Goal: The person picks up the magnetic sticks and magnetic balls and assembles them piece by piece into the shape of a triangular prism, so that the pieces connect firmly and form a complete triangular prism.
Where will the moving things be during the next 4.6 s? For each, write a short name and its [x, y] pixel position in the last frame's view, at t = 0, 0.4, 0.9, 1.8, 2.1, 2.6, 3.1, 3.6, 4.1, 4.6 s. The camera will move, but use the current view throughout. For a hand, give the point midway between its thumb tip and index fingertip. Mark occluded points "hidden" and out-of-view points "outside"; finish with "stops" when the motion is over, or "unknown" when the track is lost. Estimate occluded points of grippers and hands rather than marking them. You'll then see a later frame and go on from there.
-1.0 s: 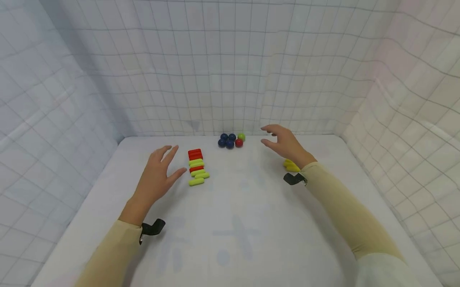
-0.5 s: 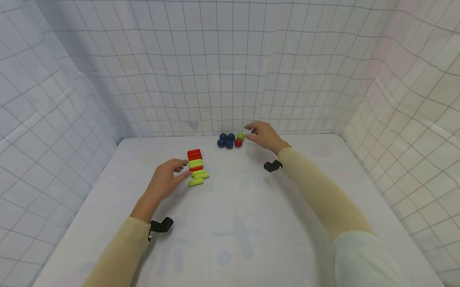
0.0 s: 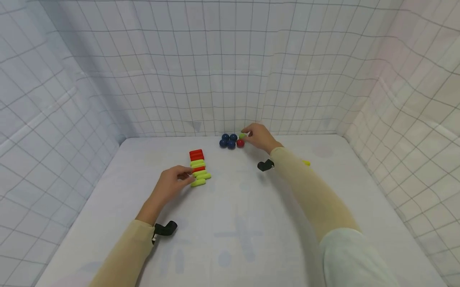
red magnetic ball: [241, 143] [241, 143] [240, 144] [243, 145] [246, 145] [247, 154] [247, 170] [249, 174] stops
lime green magnetic stick: [198, 183] [198, 183] [199, 182] [200, 183] [200, 183] [200, 185] [201, 185] [201, 185] [201, 186] [213, 176]
left hand: [186, 175] [188, 180] [188, 182] [189, 184] [190, 185] [191, 185] [191, 186] [192, 186] [193, 186] [205, 178]
right hand: [235, 136] [233, 141] [232, 143] [234, 146] [237, 146] [239, 155] [240, 171] [241, 174] stops

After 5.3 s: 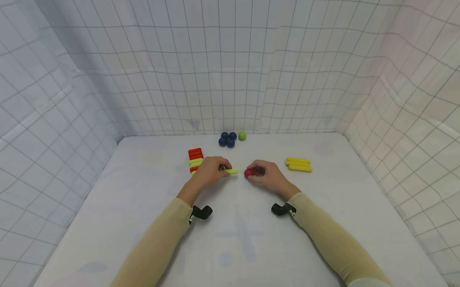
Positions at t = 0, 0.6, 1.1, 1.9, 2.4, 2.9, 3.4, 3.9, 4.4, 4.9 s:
lime green magnetic stick: [231, 171] [236, 173] [238, 174] [238, 170] [240, 167] stops
lime green magnetic stick: [203, 176] [203, 176] [203, 176] [203, 176] [203, 176] [203, 176] [207, 178] [207, 178] [214, 174] [225, 172]
left hand: [223, 172] [228, 173] [230, 174] [201, 162] [195, 170] [198, 175] [199, 177] [200, 178] [206, 174] [219, 172]

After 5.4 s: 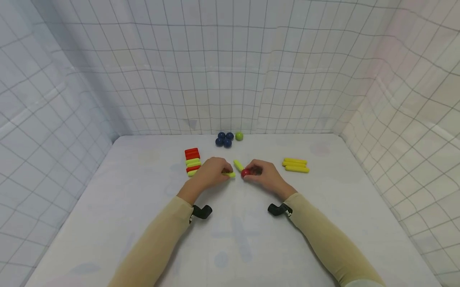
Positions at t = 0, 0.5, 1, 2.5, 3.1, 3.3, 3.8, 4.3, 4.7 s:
left hand: [224, 174] [229, 174] [230, 174] [200, 156] [207, 136] [210, 136] [211, 139] stops

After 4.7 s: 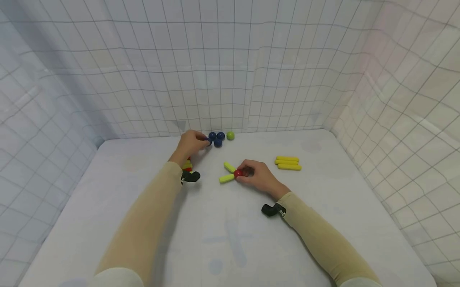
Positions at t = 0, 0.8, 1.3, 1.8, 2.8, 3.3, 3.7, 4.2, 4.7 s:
dark blue magnetic ball: [208, 142] [217, 154] [219, 163] stops
left hand: [200, 141] [211, 154] [213, 163] [213, 163] [210, 137] [211, 142] [215, 144] [211, 145] [207, 149]

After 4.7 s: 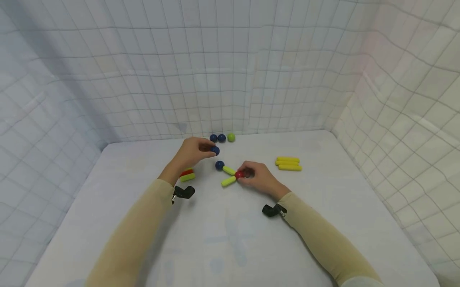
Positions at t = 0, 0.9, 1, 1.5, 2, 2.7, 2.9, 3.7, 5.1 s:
lime green magnetic stick: [188, 177] [188, 177] [188, 177] [188, 177] [188, 177] [188, 177] [188, 177] [188, 177] [199, 181]
dark blue magnetic ball: [215, 151] [211, 171] [211, 172] [212, 178] [213, 182] stops
left hand: [208, 150] [204, 172] [205, 172] [205, 179] [207, 183] [210, 181] [209, 180] [181, 168] [191, 183]

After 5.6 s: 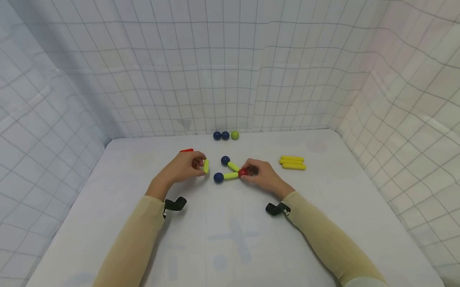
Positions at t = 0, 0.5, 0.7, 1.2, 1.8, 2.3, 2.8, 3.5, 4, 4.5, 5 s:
lime green magnetic stick: [206, 167] [219, 165] [219, 167] stops
red magnetic stick: [188, 170] [188, 170] [188, 170] [188, 170] [188, 170] [188, 170] [188, 170] [193, 170] [194, 172] [209, 155] [219, 147]
left hand: [198, 168] [211, 165] [211, 166] [214, 168] [215, 168] [215, 167] [184, 154] [185, 169] [187, 172] [202, 155] [211, 146]

